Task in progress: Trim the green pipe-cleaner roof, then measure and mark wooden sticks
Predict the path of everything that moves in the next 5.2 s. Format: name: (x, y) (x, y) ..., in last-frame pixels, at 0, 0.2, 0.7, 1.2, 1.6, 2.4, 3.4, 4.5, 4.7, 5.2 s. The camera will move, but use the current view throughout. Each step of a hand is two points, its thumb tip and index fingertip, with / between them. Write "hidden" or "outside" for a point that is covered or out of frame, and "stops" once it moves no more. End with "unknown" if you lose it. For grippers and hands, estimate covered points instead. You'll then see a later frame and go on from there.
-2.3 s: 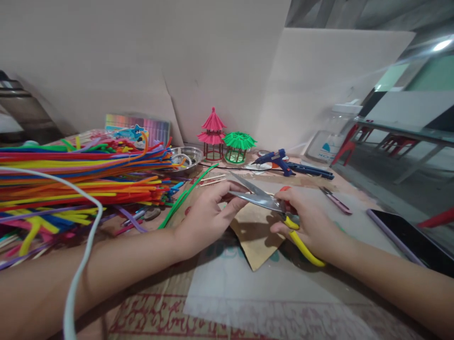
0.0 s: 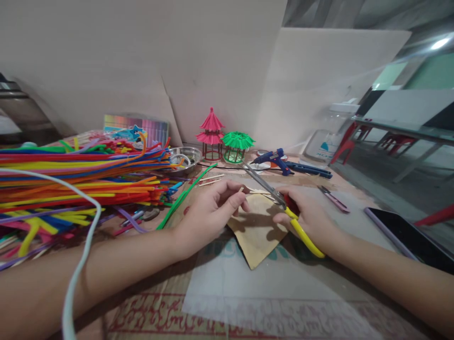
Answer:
scissors with yellow and orange handles: (282, 204) (282, 204) (277, 207) (277, 207) (277, 209) (281, 203) (277, 204) (278, 207) (284, 201) (295, 177)
long wooden stick: hidden hidden hidden hidden hidden (237, 186) hidden hidden (242, 189) (238, 219)
left hand: (248, 194)/(246, 196) (249, 194)/(245, 193) (245, 193)/(243, 198) (246, 197)/(247, 205) (247, 199)/(248, 205) (243, 190)/(241, 191) (237, 188)/(235, 207) (242, 189)/(245, 203) (242, 185)/(245, 197) (248, 186)/(242, 188)
right hand: (268, 212)/(270, 199) (268, 212)/(270, 199) (265, 221)/(270, 204) (265, 225)/(271, 209) (266, 227)/(271, 211) (266, 211)/(270, 200) (265, 218)/(269, 203) (266, 221)/(269, 206) (269, 208)/(271, 196) (292, 187)/(293, 176)

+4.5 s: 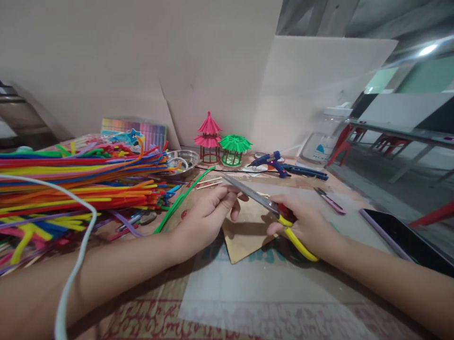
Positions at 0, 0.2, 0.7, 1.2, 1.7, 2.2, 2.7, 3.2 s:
scissors with yellow and orange handles: (275, 210) (281, 203) (292, 180) (290, 191) stops
long wooden stick: hidden (239, 192) (235, 223) (258, 212) (283, 204) (272, 215) (264, 225) (272, 221)
left hand: (239, 192)/(242, 206) (238, 188)/(242, 200) (244, 190)/(239, 191) (241, 187)/(234, 194) (244, 218)/(245, 210) (242, 242)/(242, 215) (245, 241)/(243, 218) (246, 238)/(243, 217)
right hand: (264, 223)/(266, 209) (266, 211)/(268, 198) (289, 189)/(290, 178) (289, 193)/(282, 181) (288, 204)/(274, 214) (265, 213)/(265, 227) (266, 208)/(269, 224) (264, 212)/(270, 228)

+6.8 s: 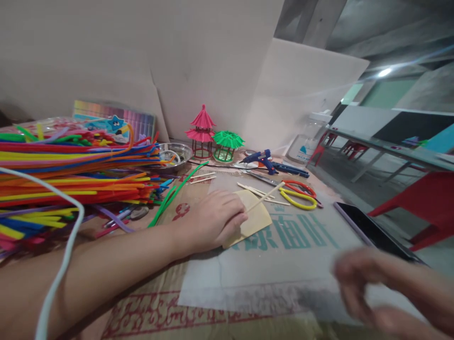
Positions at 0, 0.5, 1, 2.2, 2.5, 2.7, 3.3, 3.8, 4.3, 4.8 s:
long wooden stick: (263, 198) (285, 195) (266, 202) (264, 206) (264, 206) (265, 198) (266, 200) (264, 205) (267, 196) (270, 197)
left hand: (247, 216)/(239, 224) (241, 227)/(249, 215) (242, 233)/(249, 217) (241, 232)/(248, 218) (241, 231)/(248, 217) (241, 231)/(248, 217) (241, 231)/(248, 217) (241, 232)/(248, 218) (249, 214)/(250, 217) (247, 212)/(242, 216)

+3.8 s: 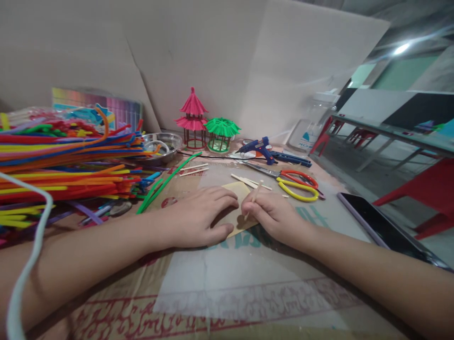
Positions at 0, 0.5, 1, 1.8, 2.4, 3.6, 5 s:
tan sandpaper sheet: (237, 210) (230, 216) stops
long wooden stick: (254, 199) (256, 189) (260, 190) (261, 201) (205, 165) (207, 174) (207, 174)
short wooden stick: hidden hidden hidden hidden hidden (236, 194) (249, 197)
left hand: (231, 228)/(240, 212) (238, 209)/(239, 212) (236, 207)/(231, 211) (236, 211)/(240, 206) (196, 180)/(194, 182) (233, 201)/(237, 203) (229, 197)/(223, 212)
right hand: (245, 199)/(248, 216) (252, 190)/(250, 192) (248, 193)/(243, 198) (251, 205)/(231, 198) (262, 181)/(258, 179) (249, 209)/(250, 216) (260, 201)/(261, 207)

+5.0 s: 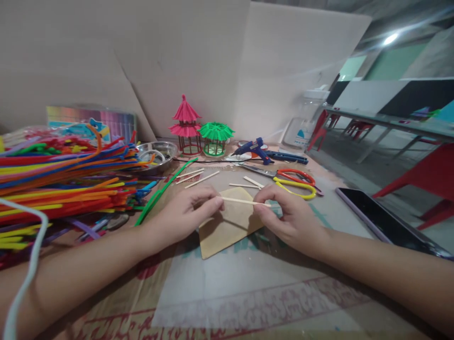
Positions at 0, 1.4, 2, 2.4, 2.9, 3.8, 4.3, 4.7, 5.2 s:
short wooden stick: (245, 201) (249, 205) (249, 213) (252, 215) (249, 210) (246, 211) (242, 219) (243, 213) (241, 218)
left hand: (224, 203)/(220, 218) (240, 225)/(243, 233) (228, 233)/(236, 216) (228, 234)/(235, 217) (228, 234)/(236, 217) (225, 235)/(234, 219) stops
right hand: (255, 205)/(257, 210) (248, 202)/(247, 210) (246, 218)/(248, 225) (245, 217)/(248, 226) (244, 218)/(245, 226) (241, 218)/(241, 228) stops

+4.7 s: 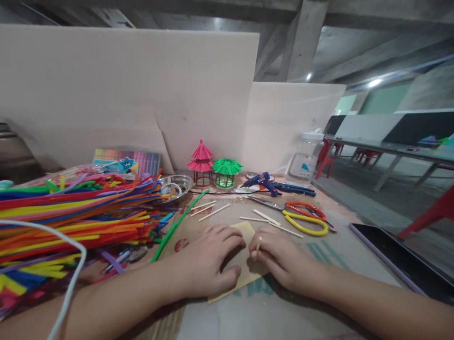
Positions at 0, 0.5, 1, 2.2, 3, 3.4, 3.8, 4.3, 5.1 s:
short wooden stick: (258, 249) (256, 255) (258, 250) (259, 246) (252, 237) (246, 243) (254, 241) (256, 245) (254, 245)
left hand: (238, 272)/(247, 253) (238, 273)/(247, 254) (239, 273)/(248, 253) (238, 272)/(247, 254) (242, 246)/(236, 255) (243, 251)/(236, 257) (242, 254)/(236, 259) stops
right hand: (255, 254)/(256, 266) (255, 255)/(255, 267) (256, 251)/(255, 263) (254, 249)/(249, 260) (260, 230)/(259, 234) (261, 229)/(256, 227) (242, 188)/(237, 179) (237, 170)/(236, 165) (234, 177)/(232, 170)

